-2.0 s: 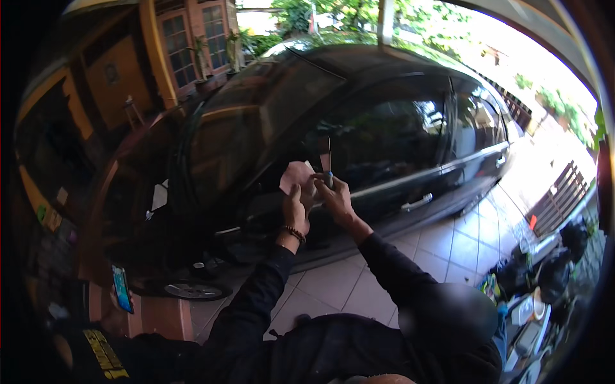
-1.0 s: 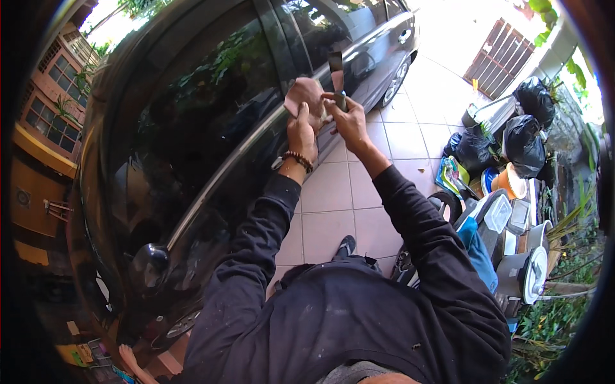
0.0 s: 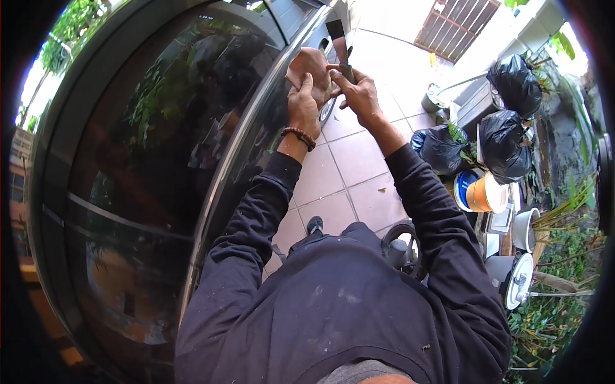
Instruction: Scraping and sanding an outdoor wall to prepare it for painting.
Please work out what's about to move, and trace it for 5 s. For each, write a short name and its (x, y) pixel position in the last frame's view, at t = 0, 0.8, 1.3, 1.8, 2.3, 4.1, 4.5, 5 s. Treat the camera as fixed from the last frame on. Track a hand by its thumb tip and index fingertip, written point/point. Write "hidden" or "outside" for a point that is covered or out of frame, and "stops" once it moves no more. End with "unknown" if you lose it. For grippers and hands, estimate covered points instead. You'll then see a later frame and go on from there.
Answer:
pink sandpaper sheets: (308, 68) outside outside outside outside outside outside outside
blue-handled putty knife: (342, 54) outside outside outside outside outside outside outside
left hand: (308, 73)/(309, 70) outside outside outside outside outside outside outside
right hand: (335, 72)/(330, 70) outside outside outside outside outside outside outside

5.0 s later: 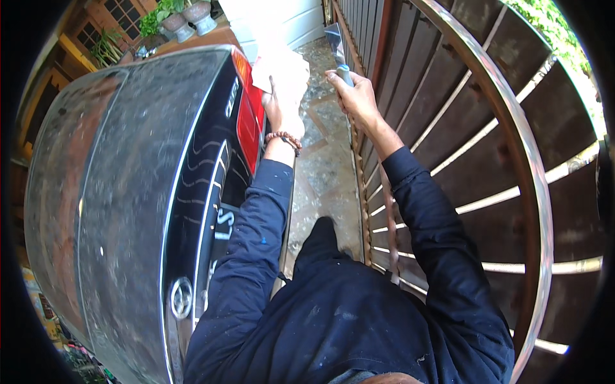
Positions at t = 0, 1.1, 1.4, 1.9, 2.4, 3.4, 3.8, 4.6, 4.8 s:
pink sandpaper sheets: (280, 72) (264, 15) (255, 11) (237, 3) (206, 10) (153, 26) (140, 34) (137, 21) (143, 16)
blue-handled putty knife: (340, 60) (294, 7) (278, 5) outside (221, 9) (163, 14) (147, 23) (141, 14) (147, 10)
left hand: (271, 71)/(281, 68) (261, 16)/(264, 19) (252, 10)/(255, 13) (234, 3)/(237, 6) (204, 10)/(206, 13) (151, 26)/(153, 28) (138, 34)/(141, 35) (135, 22)/(139, 22) (141, 17)/(145, 17)
right hand: (331, 73)/(329, 76) (291, 12)/(289, 15) (276, 10)/(275, 13) (254, 4)/(253, 6) (221, 11)/(221, 14) (162, 17)/(161, 20) (146, 26)/(146, 28) (140, 18)/(141, 19) (145, 14)/(146, 15)

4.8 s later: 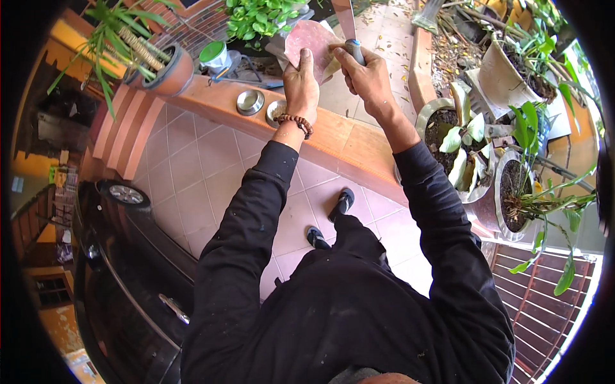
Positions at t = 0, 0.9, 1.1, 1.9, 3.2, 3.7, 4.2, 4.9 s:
pink sandpaper sheets: (311, 44) outside outside outside outside outside outside outside
blue-handled putty knife: (349, 32) outside outside outside outside outside outside outside
left hand: (303, 48)/(313, 49) outside outside outside outside outside outside outside
right hand: (337, 51)/(333, 53) (379, 2)/(377, 5) (392, 1)/(390, 6) outside outside outside outside outside

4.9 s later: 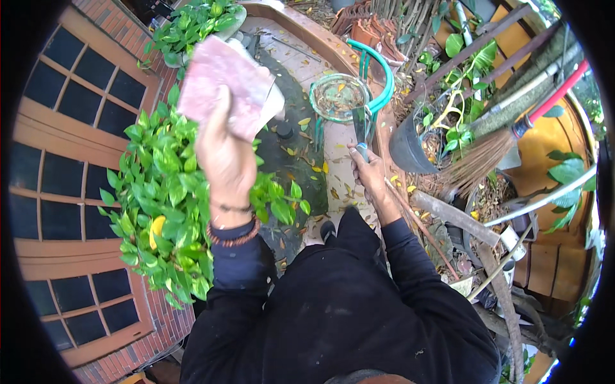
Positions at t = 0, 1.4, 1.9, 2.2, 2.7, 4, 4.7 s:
pink sandpaper sheets: (229, 86) (284, 5) outside outside outside outside outside
blue-handled putty knife: (361, 136) (312, 9) outside outside outside outside outside
left hand: (224, 97)/(235, 77) (280, 6)/(283, 10) outside outside outside outside outside
right hand: (352, 150)/(348, 149) (308, 13)/(308, 14) outside/(283, 2) outside outside outside outside

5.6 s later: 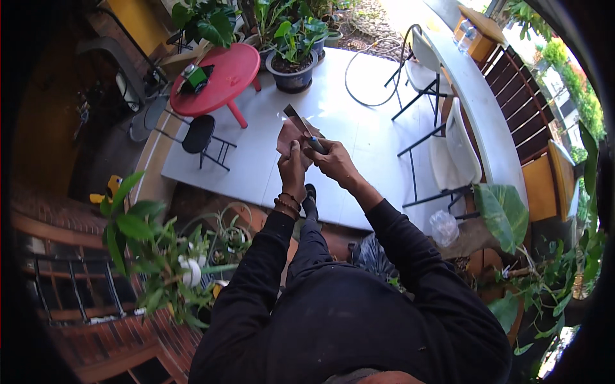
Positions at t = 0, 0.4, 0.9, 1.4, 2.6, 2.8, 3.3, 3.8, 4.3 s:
pink sandpaper sheets: (293, 138) (286, 63) (287, 35) (300, 17) outside outside outside outside outside
blue-handled putty knife: (304, 131) (297, 57) (297, 26) (309, 10) outside outside outside outside outside
left hand: (292, 141)/(303, 144) (285, 64)/(295, 71) (289, 35)/(296, 40) (303, 18)/(309, 24) outside outside outside outside outside
right hand: (307, 148)/(305, 142) (294, 64)/(295, 69) (296, 32)/(296, 37) (308, 15)/(310, 20) outside outside outside outside outside

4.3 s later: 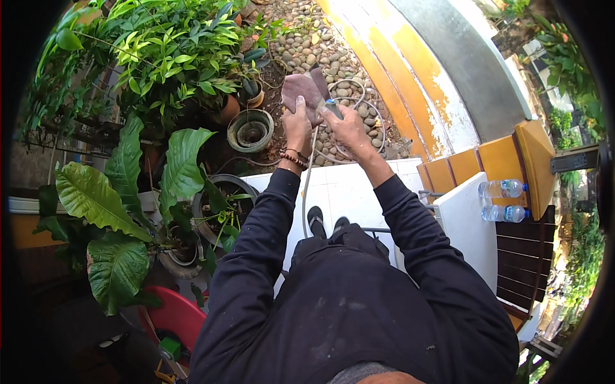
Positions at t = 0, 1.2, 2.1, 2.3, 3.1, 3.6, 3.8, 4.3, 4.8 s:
pink sandpaper sheets: (301, 92) (339, 28) (339, 1) (326, 3) outside outside outside outside outside
blue-handled putty knife: (325, 94) (353, 24) outside (334, 1) outside (377, 3) (377, 7) (371, 0) (373, 6)
left hand: (299, 96)/(304, 95) (342, 30)/(342, 34) (344, 2)/(347, 6) (330, 4)/(333, 7) outside/(339, 3) outside/(356, 3) outside/(357, 1) outside outside
right hand: (324, 110)/(326, 118) (357, 35)/(356, 41) (350, 8)/(350, 13) (336, 7)/(338, 11) outside (376, 5)/(377, 5) (376, 8)/(378, 9) (372, 4)/(373, 2) (371, 8)/(374, 7)

